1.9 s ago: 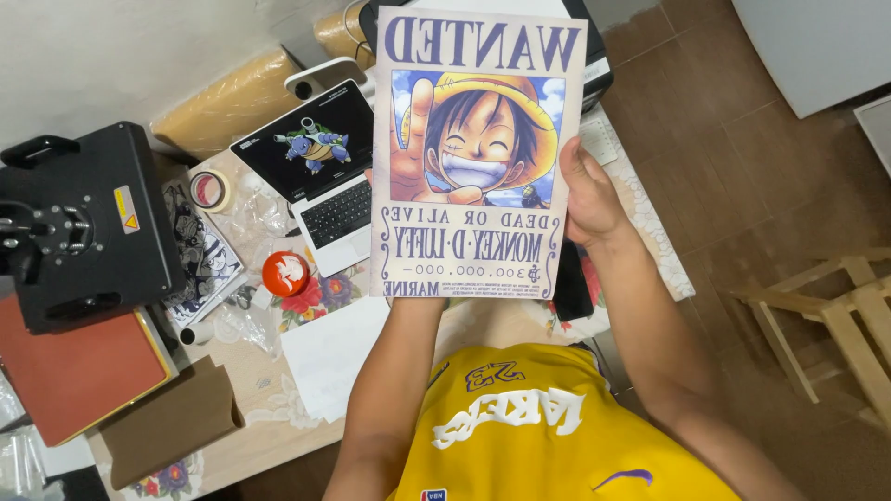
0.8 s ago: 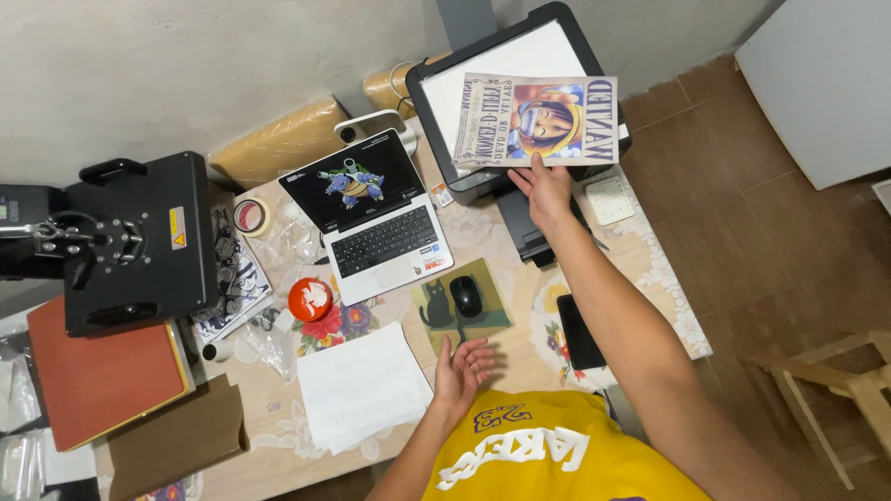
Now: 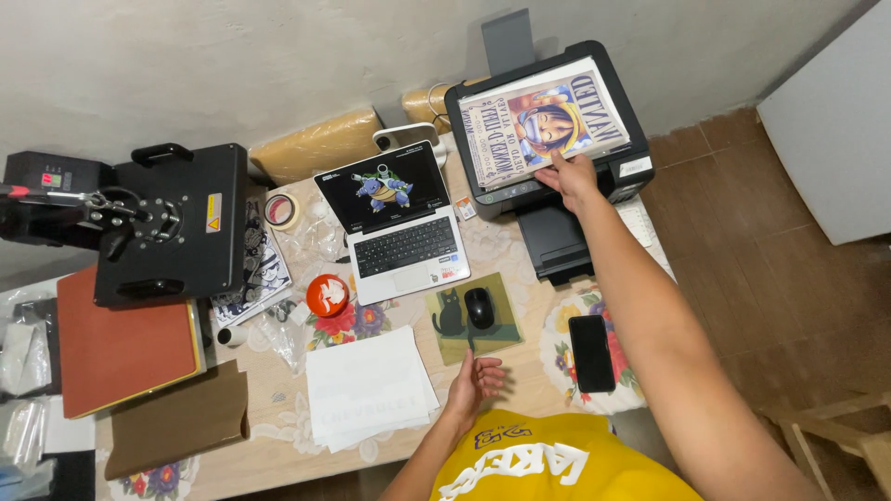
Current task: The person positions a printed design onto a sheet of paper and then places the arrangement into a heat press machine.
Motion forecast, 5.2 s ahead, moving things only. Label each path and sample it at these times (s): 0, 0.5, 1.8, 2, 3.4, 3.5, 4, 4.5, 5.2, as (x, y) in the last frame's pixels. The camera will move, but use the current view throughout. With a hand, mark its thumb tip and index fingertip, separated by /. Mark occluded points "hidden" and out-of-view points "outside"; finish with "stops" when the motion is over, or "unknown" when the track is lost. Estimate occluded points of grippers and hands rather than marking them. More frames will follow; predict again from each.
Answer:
Luffy wanted poster print: (544, 127) (534, 142) stops
left hand: (469, 348)/(502, 364) (486, 358)/(515, 375) outside (311, 461)/(322, 464) (197, 441)/(206, 437) (176, 442)/(185, 438) (164, 453)/(170, 450) (228, 441)/(233, 437) (322, 429)/(318, 416)
right hand: (552, 148)/(552, 148) (523, 251)/(524, 246) (423, 406)/(441, 386) (422, 386)/(444, 369) (286, 429)/(296, 427) (263, 433)/(276, 428) (244, 449)/(264, 437) (330, 431)/(351, 426) (414, 397)/(435, 389)

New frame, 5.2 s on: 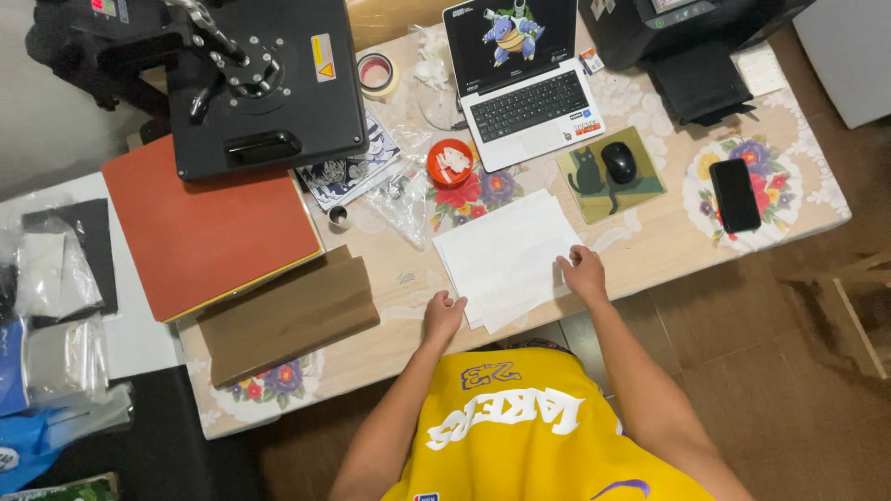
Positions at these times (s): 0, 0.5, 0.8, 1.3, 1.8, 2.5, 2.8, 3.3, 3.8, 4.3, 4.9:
white paper sheet: (508, 257) (513, 253) (517, 256) (534, 244) (525, 223) (490, 255) (479, 274) (442, 329) (307, 284) (249, 293) (203, 311)
left hand: (466, 298)/(447, 294) (473, 297)/(461, 295) (469, 288)/(462, 290) (518, 260)/(514, 251) (470, 263)/(470, 250) (443, 292)/(428, 272) (426, 299)/(417, 283) (360, 319)/(359, 316) (303, 344)/(296, 346) (258, 372)/(247, 349) (236, 348)/(230, 337)
right hand: (557, 258)/(572, 251) (565, 253)/(579, 245) (569, 251)/(581, 246) (583, 250)/(592, 247) (596, 232)/(596, 224) (565, 280)/(566, 269) (572, 295)/(571, 285) (537, 307)/(532, 303) (402, 266)/(401, 246) (316, 222)/(325, 184) (288, 307)/(291, 275)

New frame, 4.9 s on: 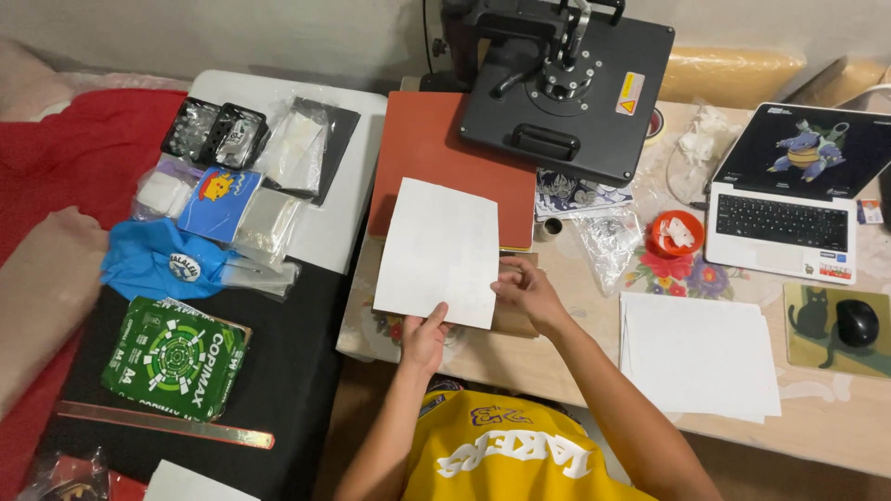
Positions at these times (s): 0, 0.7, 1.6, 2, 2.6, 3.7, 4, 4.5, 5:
white paper sheet: (439, 253) (459, 200) (461, 184) stops
left hand: (448, 298)/(438, 285) (418, 246)/(412, 243) (417, 230)/(407, 227) (469, 308)/(469, 304) (588, 377)/(587, 370) (830, 403)/(826, 398) (833, 390)/(828, 384) (837, 387)/(833, 381) (860, 391)/(853, 387)
right hand: (493, 286)/(501, 260) (491, 237)/(510, 227) (493, 228)/(506, 217) (517, 319)/(521, 315) (633, 435)/(639, 430) outside outside outside outside

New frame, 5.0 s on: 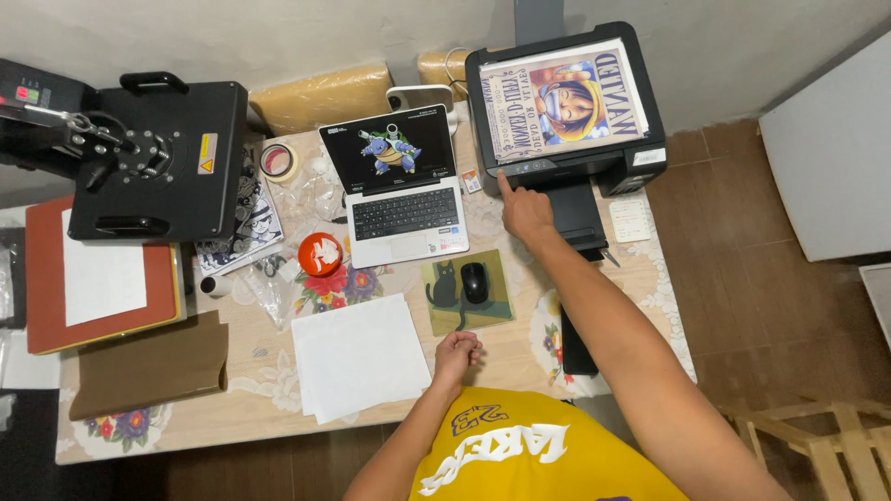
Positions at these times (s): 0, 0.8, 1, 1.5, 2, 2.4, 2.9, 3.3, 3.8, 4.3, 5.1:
black printer output tray: (575, 217) (561, 225) (561, 222) (562, 221) (558, 210) (552, 186) hidden hidden hidden hidden hidden
gray printer paper support: (539, 21) (539, 21) (539, 21) (539, 21) (539, 21) (539, 21) (539, 21) (530, 12) (534, 23) (539, 49) hidden
left hand: (475, 340)/(475, 337) (478, 349)/(479, 345) (479, 351)/(480, 347) (473, 355)/(474, 351) (468, 356)/(469, 353) (466, 353)/(468, 349) (470, 338)/(474, 334) (458, 348)/(462, 342) (457, 343)/(461, 337) (461, 341)/(466, 335) (468, 340)/(471, 336)
right hand: (506, 210)/(502, 176) (568, 274)/(572, 268) (569, 267)/(576, 251) (570, 251)/(569, 254) (558, 230)/(565, 231) (543, 197)/(556, 191) (544, 120)/(551, 117) (528, 6)/outside (537, 5)/outside (519, 44)/(532, 49) (478, 290)/(473, 283)

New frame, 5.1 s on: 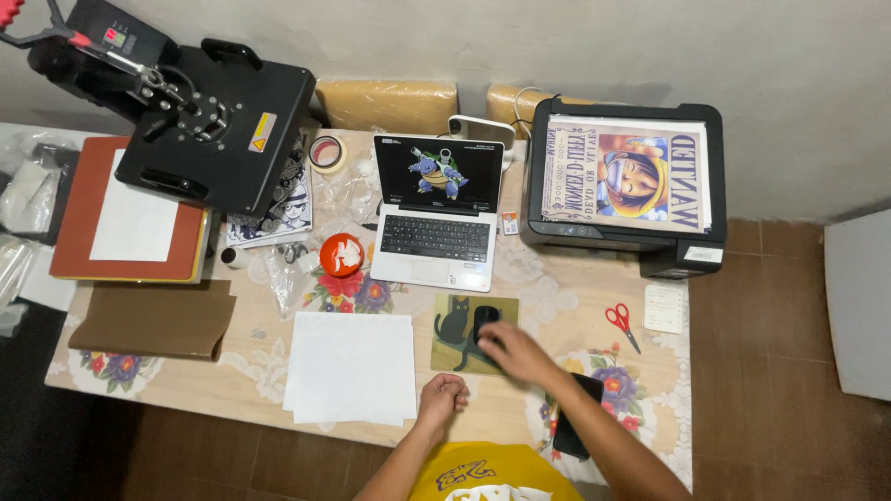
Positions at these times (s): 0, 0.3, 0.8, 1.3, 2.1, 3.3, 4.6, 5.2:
black computer mouse: (486, 321) (486, 321) (486, 321) (486, 321) (492, 330) (460, 323) (499, 346) (499, 346)
left hand: (458, 386)/(462, 383) (440, 407)/(446, 406) (351, 431)/(353, 431) (271, 464)/(274, 461) (274, 413)/(279, 413) (291, 404)/(293, 406) (271, 402)/(276, 401) (133, 408)/(140, 404)
right hand: (480, 344)/(478, 334) (444, 428)/(440, 416) (394, 441)/(406, 435) (355, 414)/(367, 409) (485, 319)/(492, 319) (464, 332)/(464, 315) (306, 401)/(307, 395) (211, 365)/(235, 353)

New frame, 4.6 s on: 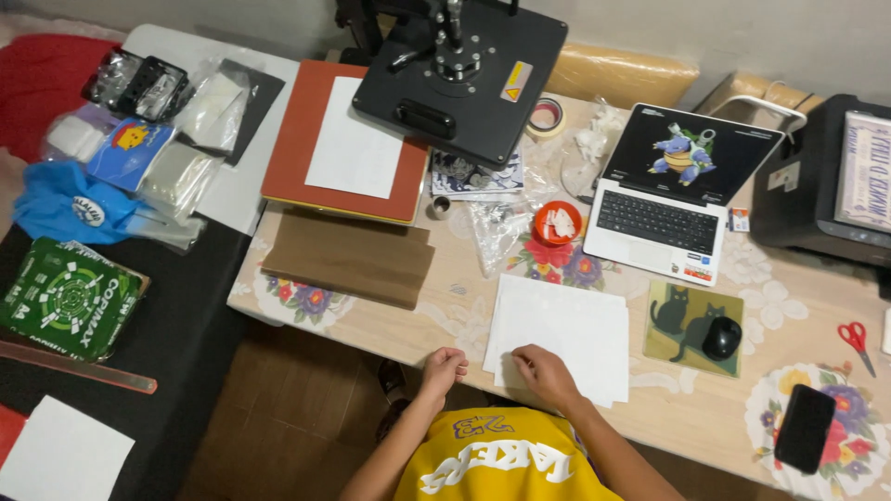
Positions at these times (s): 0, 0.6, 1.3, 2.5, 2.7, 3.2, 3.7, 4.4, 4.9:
brown teflon sheet: (348, 257) (348, 257) (351, 262) (306, 243) (344, 247) (319, 192) (333, 204) (351, 173) (358, 159)
left hand: (463, 355)/(464, 355) (315, 337)/(318, 335) (289, 244)/(279, 243) (285, 232)/(313, 243) (289, 245)/(308, 258) (225, 185)/(231, 187) (253, 189)/(257, 191) (280, 169)/(282, 175) (281, 160)/(284, 162)
right hand: (516, 360)/(512, 354) (413, 307)/(428, 300) (421, 283)/(424, 284) (348, 282)/(354, 240) (349, 252)/(341, 214) (437, 198)/(436, 203) (427, 211)/(430, 214) (413, 213)/(431, 204) (426, 197)/(449, 191)

